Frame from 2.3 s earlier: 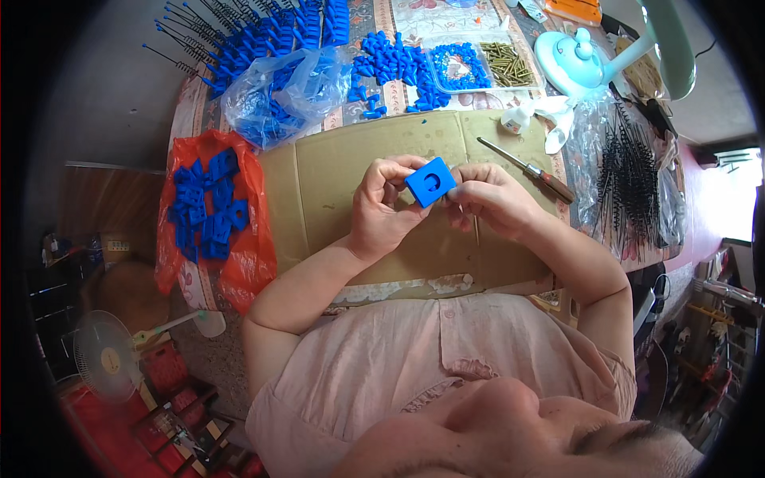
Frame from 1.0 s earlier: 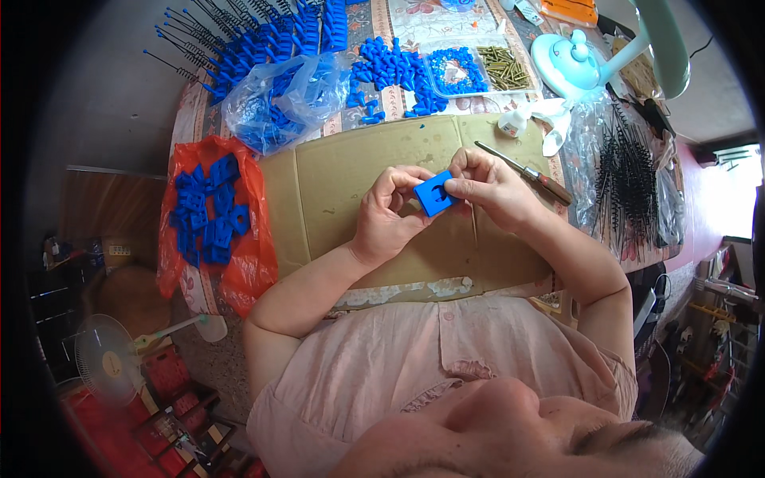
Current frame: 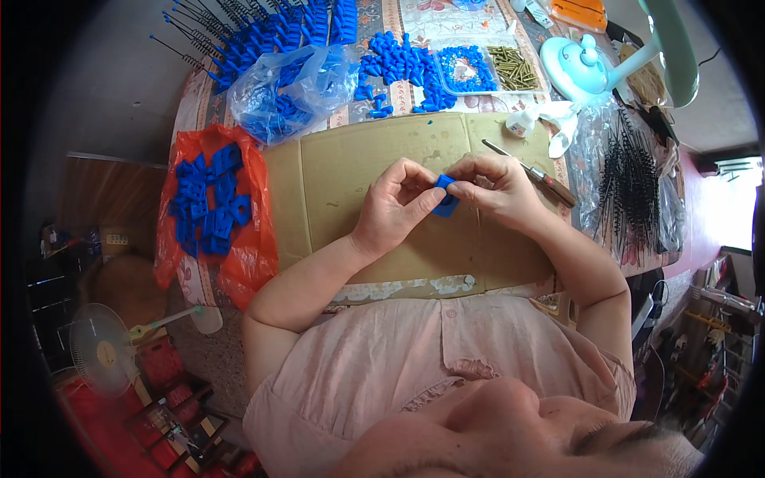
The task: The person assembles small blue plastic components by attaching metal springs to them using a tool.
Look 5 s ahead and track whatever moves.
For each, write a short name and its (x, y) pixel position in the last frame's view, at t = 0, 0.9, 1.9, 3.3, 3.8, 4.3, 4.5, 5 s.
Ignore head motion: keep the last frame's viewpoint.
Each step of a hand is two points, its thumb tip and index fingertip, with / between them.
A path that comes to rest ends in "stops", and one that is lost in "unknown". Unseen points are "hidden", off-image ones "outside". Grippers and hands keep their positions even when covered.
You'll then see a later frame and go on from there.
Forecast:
blue plastic square base with round hole: (445, 195) (432, 173) (435, 173) (440, 175) (440, 177) (440, 184) stops
left hand: (437, 197)/(433, 181) (423, 174)/(427, 155) (421, 170)/(424, 161) (438, 185)/(437, 168) (439, 186)/(438, 170) (435, 177)/(437, 178) (437, 179)/(438, 183) (434, 182)/(435, 185)
right hand: (452, 189)/(447, 180) (458, 174)/(453, 174) (459, 166)/(454, 166) (452, 185)/(446, 159) (450, 185)/(444, 162) (452, 182)/(446, 170) (450, 184)/(446, 171) (446, 186)/(444, 174)

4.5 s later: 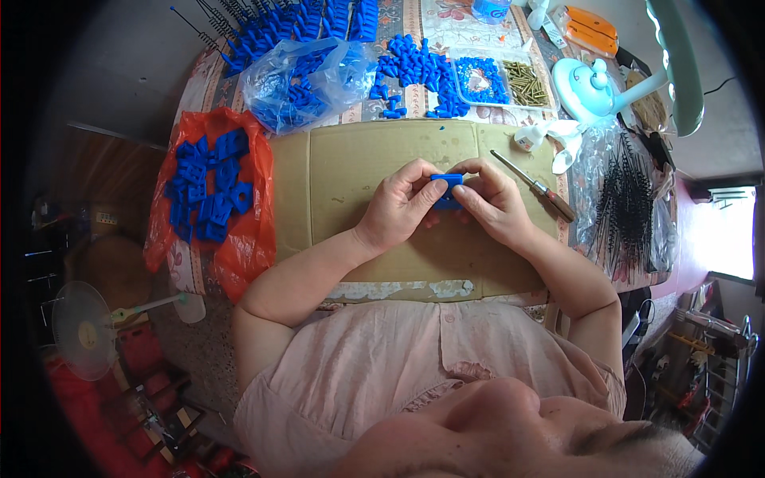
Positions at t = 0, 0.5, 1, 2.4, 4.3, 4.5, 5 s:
blue plastic square base with round hole: (447, 191) (445, 192) (450, 190) (446, 191) (456, 175) (458, 174) (448, 177)
left hand: (445, 184)/(444, 188) (441, 186)/(442, 190) (447, 187)/(447, 185) (445, 190)/(449, 190) (442, 180)/(451, 172) (446, 189)/(451, 168) (441, 183)/(446, 175)
right hand: (456, 189)/(453, 177) (452, 191)/(451, 179) (456, 189)/(455, 174) (456, 195)/(453, 181) (465, 174)/(460, 159) (467, 173)/(463, 158) (459, 186)/(456, 161)

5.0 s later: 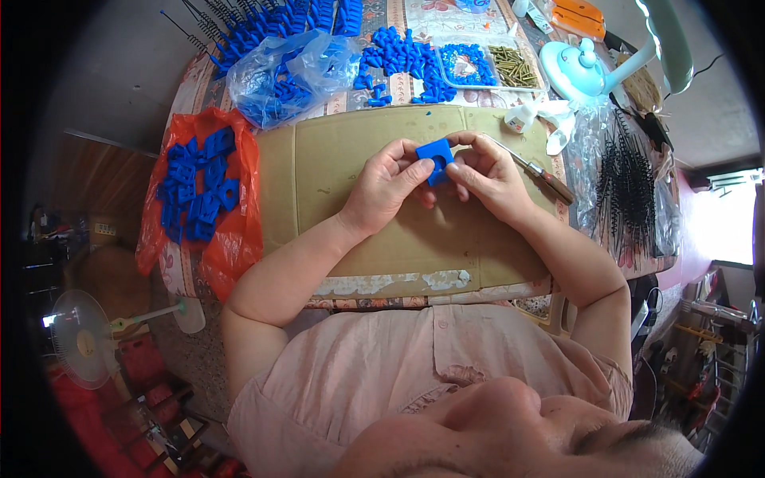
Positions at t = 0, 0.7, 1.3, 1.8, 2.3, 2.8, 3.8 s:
blue plastic square base with round hole: (436, 161) (428, 155) (437, 168) (434, 165) (436, 167) (441, 174) (442, 176)
left hand: (429, 167)/(434, 160) (419, 153)/(426, 153) (427, 166)/(438, 156) (426, 162)/(438, 159) (425, 163)/(439, 157) (434, 175)/(442, 163) (435, 180)/(442, 165)
right hand: (449, 169)/(445, 145) (446, 172)/(437, 143) (453, 160)/(446, 155) (452, 165)/(445, 153) (451, 168)/(446, 155) (458, 163)/(454, 163) (450, 166)/(452, 167)

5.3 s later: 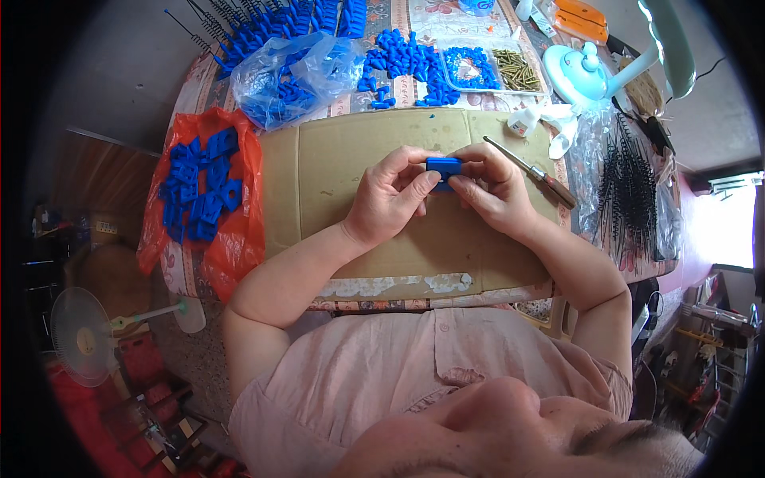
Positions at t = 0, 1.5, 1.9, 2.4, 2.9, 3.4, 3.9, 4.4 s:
left hand: (436, 178)/(438, 162) (421, 161)/(433, 150) (428, 169)/(436, 149) (441, 184)/(429, 139) unknown
right hand: (454, 182)/(453, 162) (454, 177)/(457, 162) (454, 178)/(458, 150) (453, 183)/(452, 136) stops

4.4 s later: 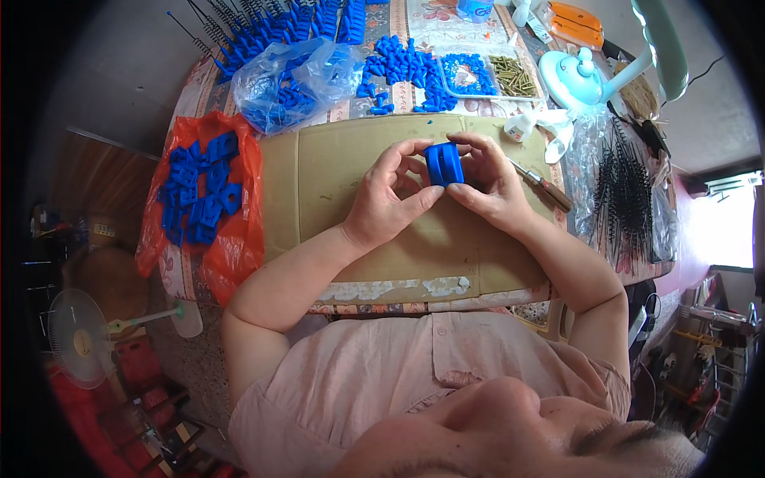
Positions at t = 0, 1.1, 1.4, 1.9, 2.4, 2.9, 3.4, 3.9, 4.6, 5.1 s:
blue plastic square base with round hole: (445, 165) (440, 165) (444, 170) (447, 173) (446, 169) (441, 170) (441, 176) stops
left hand: (439, 193)/(431, 146) (439, 187)/(429, 148) (435, 190)/(429, 153) (439, 193)/(436, 157) (434, 186)/(431, 147) (431, 181)/(436, 157) (430, 179)/(434, 160) (433, 181)/(439, 164) (436, 182)/(439, 175) unknown
right hand: (451, 189)/(452, 138) (449, 190)/(446, 146) (452, 182)/(450, 153) (455, 181)/(455, 161) (451, 181)/(451, 166) (452, 175)/(443, 152) (451, 179)/(444, 157) (452, 178)/(446, 158) (451, 185)/(444, 166) (450, 185)/(445, 167)

